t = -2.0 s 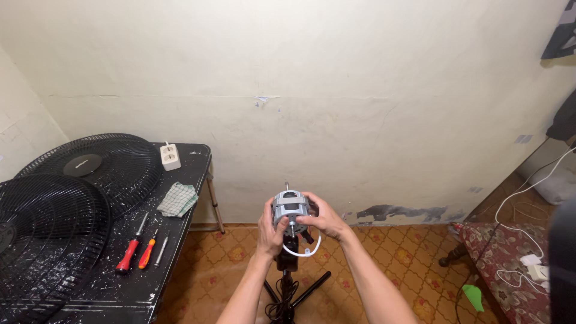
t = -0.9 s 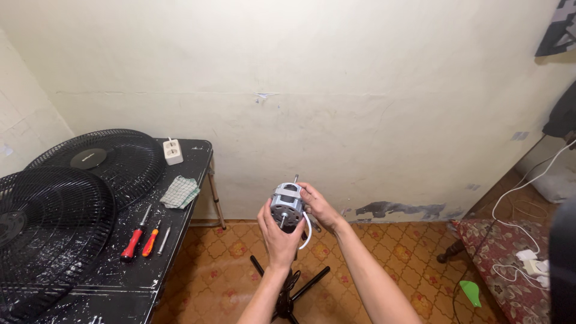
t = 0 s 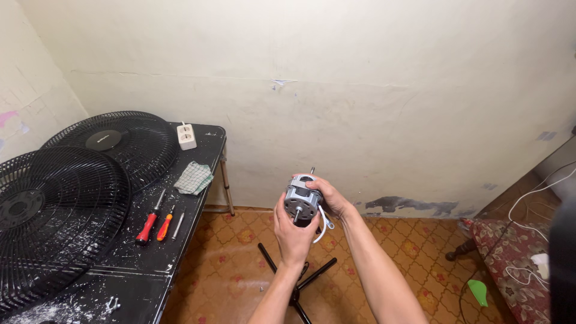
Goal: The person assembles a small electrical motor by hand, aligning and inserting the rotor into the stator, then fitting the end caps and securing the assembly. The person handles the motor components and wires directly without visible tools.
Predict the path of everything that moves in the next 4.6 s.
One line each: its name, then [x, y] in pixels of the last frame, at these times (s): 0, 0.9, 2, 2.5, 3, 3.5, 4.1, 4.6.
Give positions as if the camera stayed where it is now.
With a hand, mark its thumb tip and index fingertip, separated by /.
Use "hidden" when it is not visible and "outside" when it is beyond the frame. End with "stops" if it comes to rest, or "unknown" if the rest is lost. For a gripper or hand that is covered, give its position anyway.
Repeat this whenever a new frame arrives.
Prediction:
silver perforated motor end cap: [300, 207] [289, 191] [262, 199] [263, 194] [252, 194] [261, 193] [308, 214] [310, 224]
black fan stand with motor head: [301, 225] [305, 245] [301, 254] [296, 253] [301, 258] stops
left hand: [318, 213]/[283, 192] [300, 209]/[288, 172] [267, 213]/[254, 184] [245, 199]/[265, 190] [227, 197]/[250, 182] [233, 189]/[266, 174] [271, 201]/[306, 185] [279, 202]/[315, 191]
right hand: [308, 183]/[294, 178] [307, 179]/[309, 169] [314, 178]/[310, 175] [308, 184]/[303, 181] [324, 183]/[319, 177] [312, 212]/[310, 202] [326, 238]/[319, 221] [326, 248]/[320, 232]

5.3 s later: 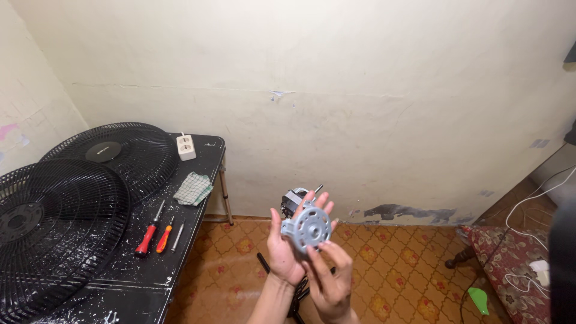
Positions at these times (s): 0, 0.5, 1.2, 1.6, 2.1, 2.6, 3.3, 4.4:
silver perforated motor end cap: [309, 228] [303, 233] [303, 224] [317, 214] [302, 221] [295, 223] [207, 246] [125, 323]
left hand: [268, 209]/[311, 191] [269, 210]/[313, 195] [264, 212]/[298, 191] [293, 222]/[296, 201] [277, 216]/[289, 195] [270, 224]/[273, 197] [213, 273]/[194, 226] outside
right hand: [304, 263]/[311, 247] [294, 279]/[294, 268] [306, 264]/[309, 247] [341, 231]/[343, 215] [322, 239]/[316, 226] [318, 240]/[308, 227] [231, 256]/[218, 246] [152, 302]/[142, 305]

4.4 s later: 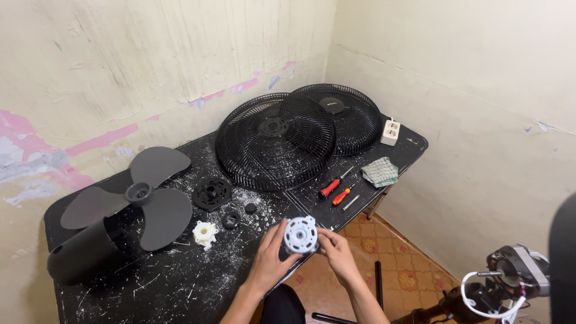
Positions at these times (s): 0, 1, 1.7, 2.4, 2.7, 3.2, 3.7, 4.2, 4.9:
silver perforated motor end cap: [301, 235] [243, 244] [245, 244] [233, 253] [182, 266] [174, 265] [173, 266] [169, 265] [173, 259]
left hand: [302, 257]/[283, 217] [249, 267]/[229, 239] [252, 265]/[232, 239] [236, 277]/[219, 245] [188, 289]/[168, 260] [179, 286]/[158, 258] [179, 285]/[155, 258] [164, 277]/[146, 260] [337, 259]/[336, 252]
right hand: [319, 235]/[310, 231] [299, 245]/[295, 239] [301, 245]/[297, 240] [299, 241]/[295, 238] [288, 239]/[284, 235] [246, 248]/[241, 245] [243, 252]/[238, 248] [262, 245]/[259, 240] [426, 289]/[429, 281]

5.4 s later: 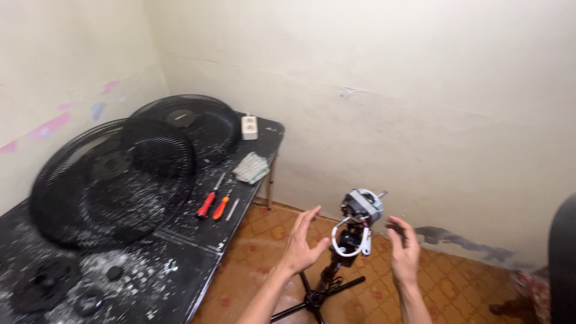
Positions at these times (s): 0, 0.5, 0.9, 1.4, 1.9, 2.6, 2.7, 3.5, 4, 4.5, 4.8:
motor stator with copper coils: [362, 205] [362, 205] [352, 204] [332, 197] [281, 191] [252, 195] [251, 195] [248, 191] stops
black fan stand with motor head: [347, 245] [342, 239] [344, 241] [325, 237] [272, 231] [245, 236] [242, 236] stops
left hand: [327, 240]/[318, 207] [347, 264]/[344, 222] [357, 257]/[345, 228] [337, 251]/[328, 226] [284, 246]/[279, 222] [251, 257]/[244, 222] [233, 252]/[230, 229] [183, 280]/[183, 264] outside/[124, 308] outside/[120, 316] outside/[120, 316]
right hand: [391, 230]/[393, 218] [364, 228]/[379, 202] [355, 220]/[364, 197] [335, 215]/[342, 190] [280, 206]/[288, 182] [254, 208]/[260, 185] [253, 210]/[258, 186] [251, 206]/[255, 183] [250, 207]/[254, 184] [254, 204]/[256, 182] [264, 194]/[256, 182]

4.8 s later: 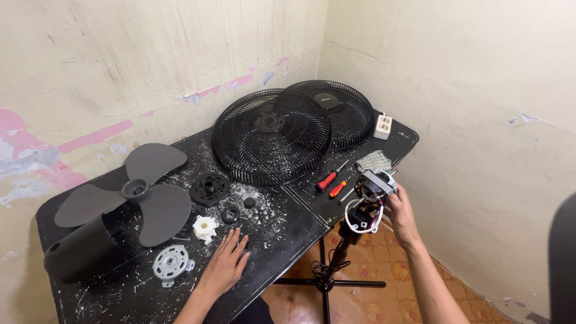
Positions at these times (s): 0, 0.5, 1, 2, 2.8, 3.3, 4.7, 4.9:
motor stator with copper coils: [374, 184] [372, 186] [373, 188] [374, 191] [354, 201] [324, 210] [323, 205] [325, 211]
black fan stand with motor head: [356, 222] [354, 224] [360, 223] [377, 220] [362, 223] [357, 223] [355, 210] [355, 210]
left hand: [248, 255]/[245, 235] [246, 256]/[243, 236] [364, 229]/[334, 186] [389, 205]/[356, 175] [366, 219]/[341, 183] [325, 225]/[325, 190] [302, 193]/[320, 185] [307, 200]/[317, 193]
right hand: [394, 194]/[386, 181] [396, 191]/[386, 179] [398, 185]/[383, 168] [391, 183]/[379, 171] [393, 181]/[382, 167] [395, 181]/[386, 169] [346, 218]/[338, 215] [349, 223]/[343, 219]

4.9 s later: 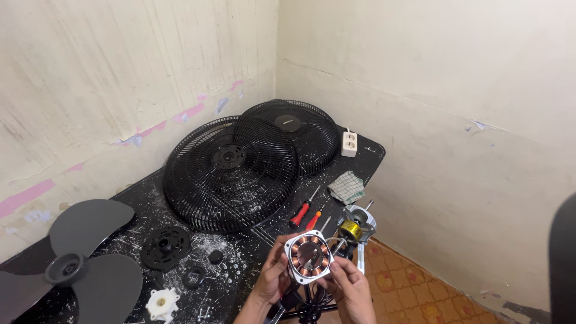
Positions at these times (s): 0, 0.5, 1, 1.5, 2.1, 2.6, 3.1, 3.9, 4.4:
motor stator with copper coils: [309, 257] [315, 259] [317, 263] [300, 259] [274, 267] [273, 270] [275, 272] [289, 284] [294, 288]
left hand: [287, 252]/[297, 238] [291, 256]/[298, 241] [296, 261]/[304, 240] [269, 255]/[282, 235] [242, 259]/[285, 247] [237, 261]/[282, 241] [240, 264]/[286, 243] [271, 296]/[289, 253] [278, 296]/[288, 263]
right hand: [337, 265]/[329, 259] [349, 272]/[337, 267] [347, 275]/[340, 267] [316, 281]/[321, 266] [287, 306]/[286, 294] [277, 316]/[279, 306] [290, 322]/[290, 303] [286, 320]/[298, 259] [293, 319]/[299, 272]

